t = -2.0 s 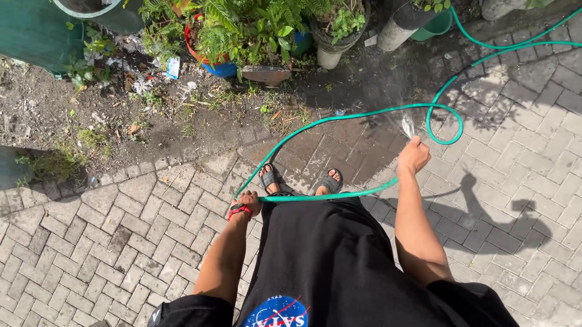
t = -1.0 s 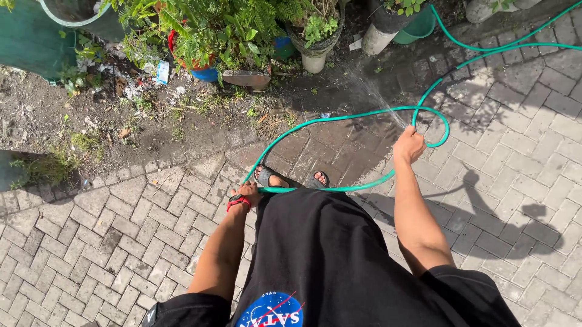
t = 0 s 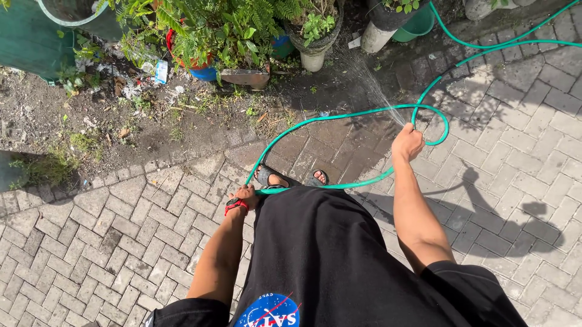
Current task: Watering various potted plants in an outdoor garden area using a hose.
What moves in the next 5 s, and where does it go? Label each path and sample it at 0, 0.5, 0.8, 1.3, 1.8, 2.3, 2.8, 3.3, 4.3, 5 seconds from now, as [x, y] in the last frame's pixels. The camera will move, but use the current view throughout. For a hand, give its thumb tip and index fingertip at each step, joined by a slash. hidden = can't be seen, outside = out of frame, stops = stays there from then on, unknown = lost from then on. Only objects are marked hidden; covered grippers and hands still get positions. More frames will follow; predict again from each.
right hand: [412, 124]/[407, 133] [412, 126]/[407, 136] [413, 128]/[407, 138] [413, 130]/[408, 139] [414, 130]/[408, 139] [425, 134]/[414, 143] [432, 134]/[421, 142] [434, 131]/[422, 140] [443, 138]/[430, 148] [444, 138]/[432, 147]

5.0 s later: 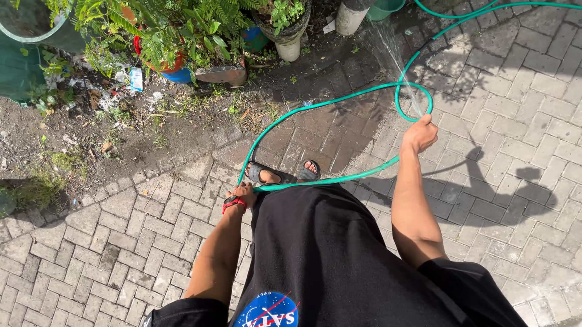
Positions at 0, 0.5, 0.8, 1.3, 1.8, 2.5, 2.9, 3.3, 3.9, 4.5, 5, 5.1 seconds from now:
green garden hose: [338, 179] [339, 179] [337, 180] [337, 180] [335, 180] [337, 171] [346, 162] [374, 149] [388, 128] [396, 141] [401, 145] [401, 144]
left hand: [258, 193]/[250, 189] [258, 192]/[251, 188] [259, 193]/[252, 189] [259, 192]/[252, 188] [262, 185]/[255, 179] [261, 173]/[254, 169] [269, 173]/[261, 171] [297, 179]/[290, 172] [311, 171]/[303, 170] [317, 172]/[306, 171] [313, 171]/[308, 166] [314, 171]/[308, 165]
right hand: [430, 115]/[419, 126] [431, 113]/[419, 124] [432, 113]/[419, 124] [434, 113]/[421, 124] [432, 112]/[420, 124] [431, 114]/[420, 125] [430, 86]/[421, 98] [436, 53]/[429, 68] [450, 17]/[442, 34] [482, 53]/[471, 66] [484, 68]/[474, 81] [485, 67]/[474, 80]

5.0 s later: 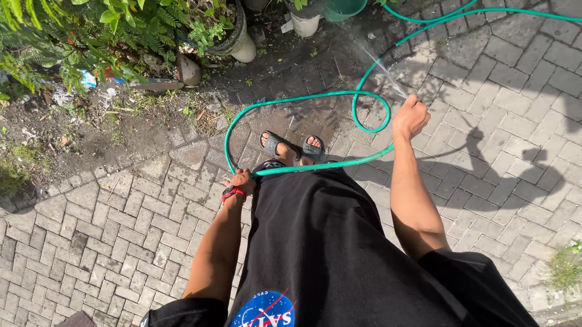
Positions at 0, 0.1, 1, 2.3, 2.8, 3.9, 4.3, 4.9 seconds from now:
green garden hose: [335, 164] [334, 164] [335, 164] [335, 166] [335, 167] [335, 167] [336, 150] [328, 149]
left hand: [252, 180]/[249, 174] [252, 180]/[249, 174] [254, 181]/[249, 175] [255, 181]/[250, 175] [255, 181]/[249, 175] [257, 183]/[250, 177] [257, 175]/[250, 171] [259, 160]/[253, 154]
right hand: [415, 95]/[409, 107] [416, 94]/[409, 105] [415, 94]/[407, 106] [418, 97]/[409, 108] [418, 99]/[409, 108] [424, 98]/[415, 107] [457, 76]/[440, 89] [474, 69]/[454, 80]

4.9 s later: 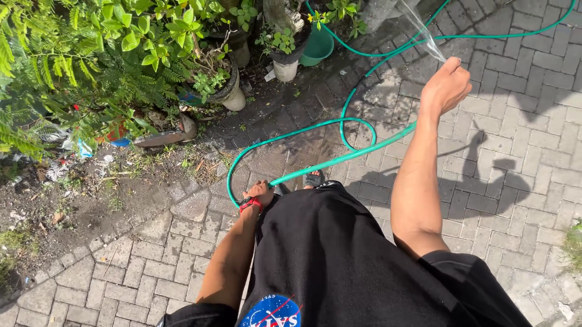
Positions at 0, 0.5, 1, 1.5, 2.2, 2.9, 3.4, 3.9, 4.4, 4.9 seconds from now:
green garden hose: [344, 158] [333, 167] [327, 172] [326, 174] [326, 176] [326, 179] [327, 176] [324, 173] [330, 167] [331, 165]
right hand: [456, 61]/[440, 75] [443, 68]/[431, 85] [428, 73]/[420, 88] [416, 72]/[411, 88] [420, 77]/[412, 93] [424, 81]/[419, 98] [421, 71]/[417, 88] [416, 59]/[413, 77] [440, 74]/[430, 87] [447, 104]/[428, 113]

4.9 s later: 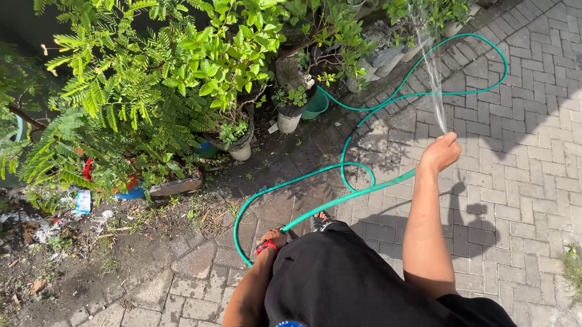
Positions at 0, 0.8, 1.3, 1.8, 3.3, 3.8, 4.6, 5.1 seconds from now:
green garden hose: [351, 196] [347, 206] [347, 204] [346, 204] [361, 204] [378, 185] [400, 190] [403, 188]
left hand: [285, 230]/[278, 232] [285, 229]/[277, 233] [286, 230]/[275, 232] [286, 231]/[275, 233] [291, 235]/[278, 236] [307, 230]/[294, 233] [333, 221]/[322, 221] [346, 221]/[333, 222]
right hand: [452, 134]/[437, 142] [449, 142]/[433, 152] [448, 140]/[432, 152] [446, 142]/[430, 152] [467, 146]/[451, 158] [463, 121]/[453, 135] [464, 112]/[457, 127] [453, 109]/[449, 120]

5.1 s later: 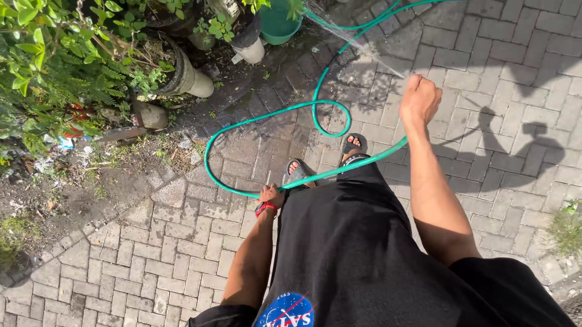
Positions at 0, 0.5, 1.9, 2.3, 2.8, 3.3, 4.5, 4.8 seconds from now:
green garden hose: [344, 169] [369, 142] [373, 130] [368, 134] [360, 141] [362, 139] [349, 133] [347, 133]
left hand: [287, 190]/[277, 188] [299, 156]/[296, 153] [310, 159]/[304, 155] [307, 156]/[301, 154] [308, 158]/[301, 155] [303, 159]/[298, 156] [296, 165]/[292, 162] [298, 166]/[293, 164]
right hand: [419, 75]/[415, 89] [442, 43]/[432, 65] [415, 23]/[417, 40] [410, 30]/[411, 45] [393, 44]/[395, 56] [402, 33]/[403, 50] [376, 20]/[376, 39] [365, 24]/[367, 41]

